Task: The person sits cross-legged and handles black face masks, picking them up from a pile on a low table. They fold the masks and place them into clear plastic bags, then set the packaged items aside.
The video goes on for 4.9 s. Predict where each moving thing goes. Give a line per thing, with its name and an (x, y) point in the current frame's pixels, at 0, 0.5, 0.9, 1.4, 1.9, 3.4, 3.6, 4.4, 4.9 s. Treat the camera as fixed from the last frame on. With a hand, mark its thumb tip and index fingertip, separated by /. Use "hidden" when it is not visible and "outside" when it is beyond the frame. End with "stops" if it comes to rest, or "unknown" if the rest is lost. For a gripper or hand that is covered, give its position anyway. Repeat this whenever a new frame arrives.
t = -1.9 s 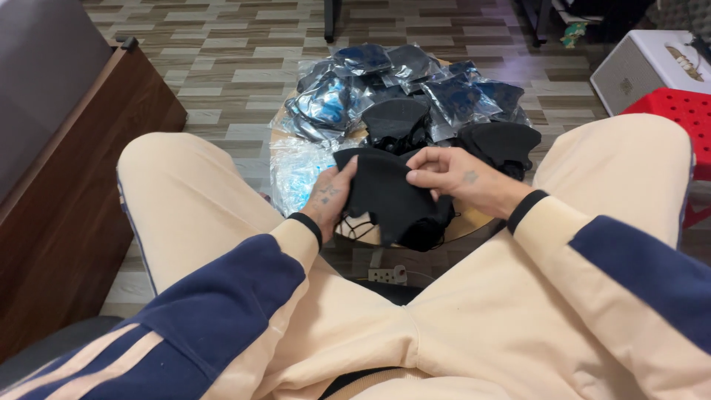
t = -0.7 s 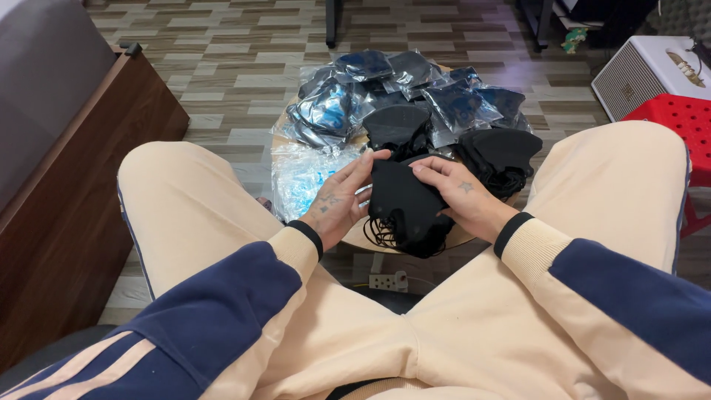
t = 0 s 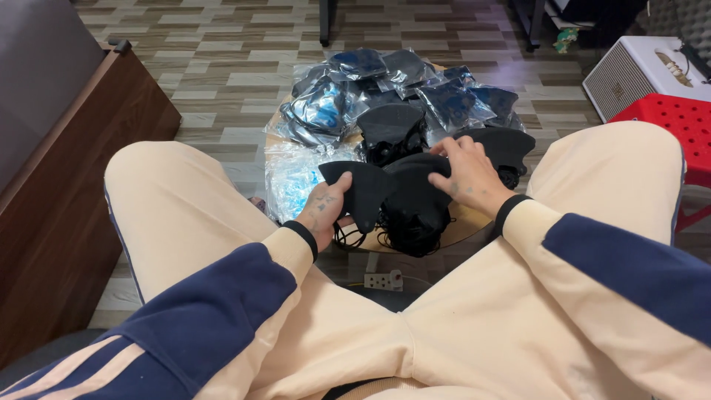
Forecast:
stack of black face masks: (360, 190) (361, 188) (357, 187) (365, 173) (385, 197) (367, 184) (368, 185) (367, 186) (354, 178)
black face mask: (418, 184) (418, 184) (420, 184) (394, 215) (397, 198) hidden hidden hidden hidden
black face mask: hidden hidden hidden hidden hidden (419, 182) (419, 182) (421, 185) (445, 161)
left hand: (352, 171)/(350, 184) (354, 168)/(349, 180) (348, 169)/(342, 181) (371, 162)/(365, 175) (381, 167)/(385, 181) (357, 168)/(356, 177) (357, 170)/(357, 178) (357, 169)/(355, 177) (341, 165)/(339, 174)
right hand: (434, 180)/(434, 155) (436, 187)/(443, 168) (443, 164)/(446, 158) (415, 189)/(414, 185) (409, 177)/(412, 173) (433, 183)/(439, 162) (432, 195)/(440, 165) (439, 179)/(450, 168) (478, 141)/(469, 137)

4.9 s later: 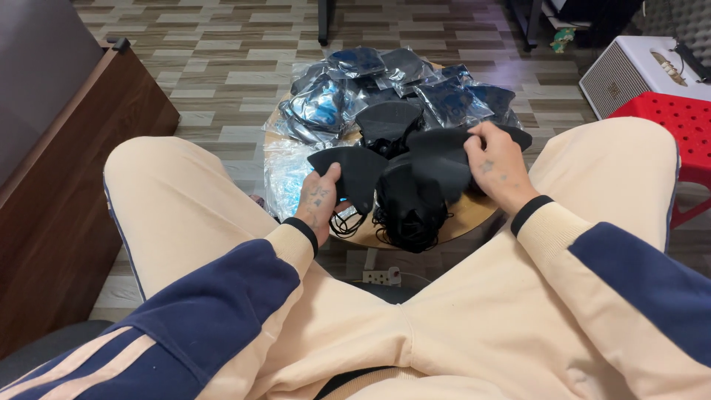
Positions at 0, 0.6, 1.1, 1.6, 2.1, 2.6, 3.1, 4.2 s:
stack of black face masks: (352, 174) (378, 190) (391, 194) (397, 194) (369, 190) (365, 188) (364, 187) (379, 189)
black face mask: (442, 158) (393, 199) hidden hidden hidden hidden hidden hidden
black face mask: hidden hidden hidden hidden hidden (415, 181) (418, 178) (388, 187)
left hand: (339, 161)/(337, 170) (380, 172)/(382, 175) (377, 159)/(382, 175) (360, 150)/(383, 150) (356, 169)/(356, 181) (354, 166)/(351, 178) (349, 169)/(348, 178) (376, 164)/(374, 169)
right hand: (475, 138)/(466, 133) (411, 179)/(414, 178) (412, 173)/(411, 175) (410, 169)/(400, 181) (419, 173)/(418, 167) (430, 191)/(436, 163) (438, 168)/(444, 157) (405, 172)/(410, 168)

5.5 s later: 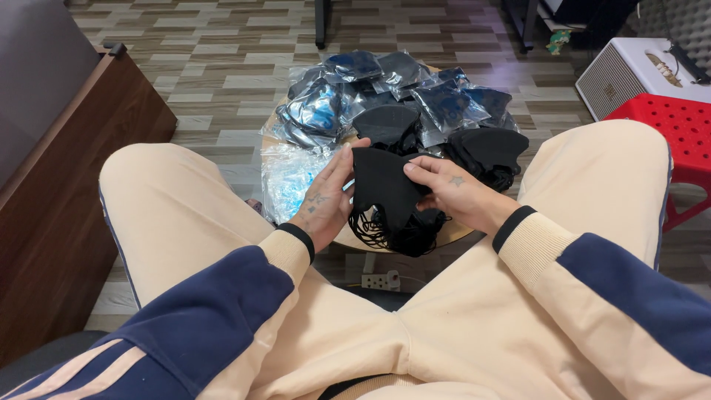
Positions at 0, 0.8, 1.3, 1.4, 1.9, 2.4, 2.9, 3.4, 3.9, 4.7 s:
stack of black face masks: (384, 188) (362, 187) (362, 188) (361, 186) (368, 197) (381, 194) (388, 191) (389, 193) (364, 188) (364, 188)
black face mask: hidden (412, 184) (414, 183) (418, 180) (378, 191) (388, 192) hidden hidden hidden hidden
left hand: (346, 145)/(367, 139) (350, 172)/(347, 181) (350, 171)/(348, 180) (348, 171)/(347, 180) (363, 164)/(365, 176) (366, 155)/(387, 172) (354, 149)/(375, 154) (359, 152)/(380, 155) (360, 166)/(353, 181) (358, 166)/(351, 180)
right hand: (408, 166)/(399, 174) (424, 195)/(432, 164) (432, 168)/(434, 159) (438, 156)/(437, 148) (409, 172)/(402, 171) (407, 172)/(411, 172) (411, 170)/(403, 180) (408, 166)/(403, 183) (419, 175)/(421, 166) (430, 179)/(433, 170)

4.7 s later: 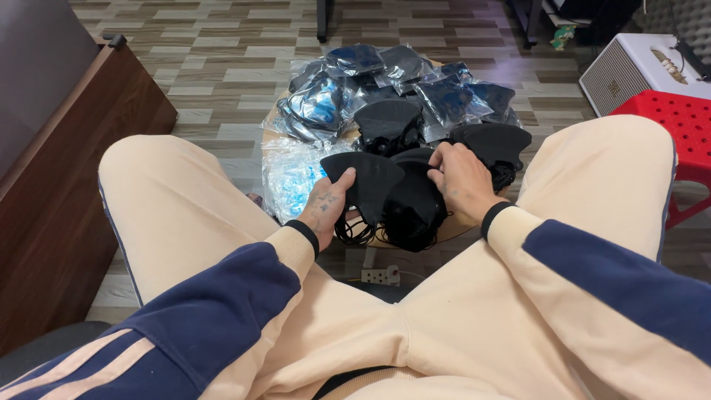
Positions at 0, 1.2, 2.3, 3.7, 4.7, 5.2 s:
stack of black face masks: (366, 183) (379, 187) (384, 185) (365, 187) (375, 190) (387, 191)
black face mask: (416, 180) (385, 184) hidden hidden hidden hidden
black face mask: hidden hidden hidden (417, 176) (385, 189) hidden
left hand: (360, 161)/(352, 175) (353, 142)/(379, 162) (368, 151)/(387, 160) (354, 162)/(352, 176) (376, 162)/(375, 174) (367, 156)/(379, 173)
right hand: (432, 176)/(436, 167) (407, 165)/(411, 164) (397, 155)/(394, 168) (438, 153)/(442, 150) (409, 168)/(415, 168) (405, 170)/(406, 172)

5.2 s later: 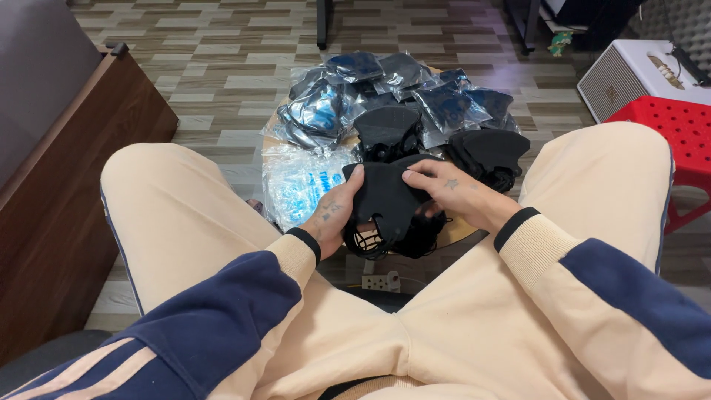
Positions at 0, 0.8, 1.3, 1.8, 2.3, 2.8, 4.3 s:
stack of black face masks: (386, 197) (385, 188) (361, 189) (362, 190) (359, 188) (364, 193) (380, 184)
black face mask: hidden hidden (411, 188) (411, 188) (418, 178) (376, 192) hidden
left hand: (365, 162)/(378, 179) (368, 155)/(383, 164) (353, 174)/(345, 183) (353, 175)/(348, 179) (352, 172)/(346, 176) (362, 167)/(354, 173) (341, 142)/(366, 138)
right hand: (403, 175)/(405, 177) (398, 159)/(395, 168) (418, 187)/(426, 163) (429, 184)/(436, 164) (443, 150)/(441, 145) (404, 176)/(400, 175) (404, 162)/(394, 172)

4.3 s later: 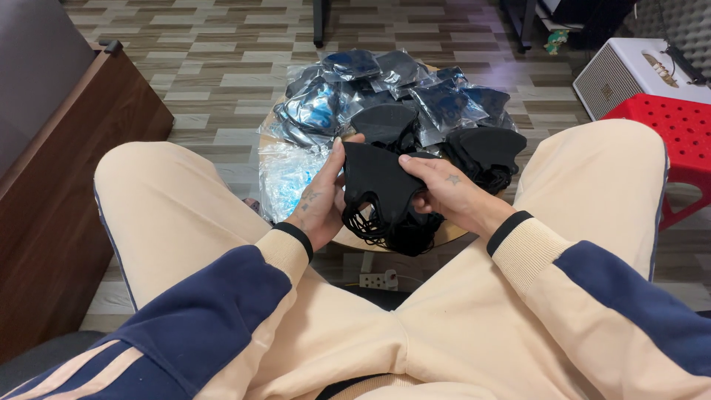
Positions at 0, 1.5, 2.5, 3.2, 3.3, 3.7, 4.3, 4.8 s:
stack of black face masks: (378, 182) (359, 189) (364, 191) (380, 193) (379, 190) (378, 181) (376, 185) (365, 185)
black face mask: hidden (410, 186) (373, 186) (384, 192) hidden hidden hidden hidden
left hand: (338, 140)/(364, 137) (346, 172)/(343, 179) (359, 163)/(353, 167) (361, 159)/(368, 173) (361, 160)/(369, 171) (337, 138)/(365, 136) (364, 167)/(367, 176) (351, 168)/(348, 174)
right hand: (401, 160)/(392, 171) (427, 178)/(433, 163) (393, 174)/(393, 170) (402, 169)/(408, 168) (400, 167)/(403, 172) (400, 161)/(392, 176) (403, 155)/(406, 168) (422, 199)/(435, 166)

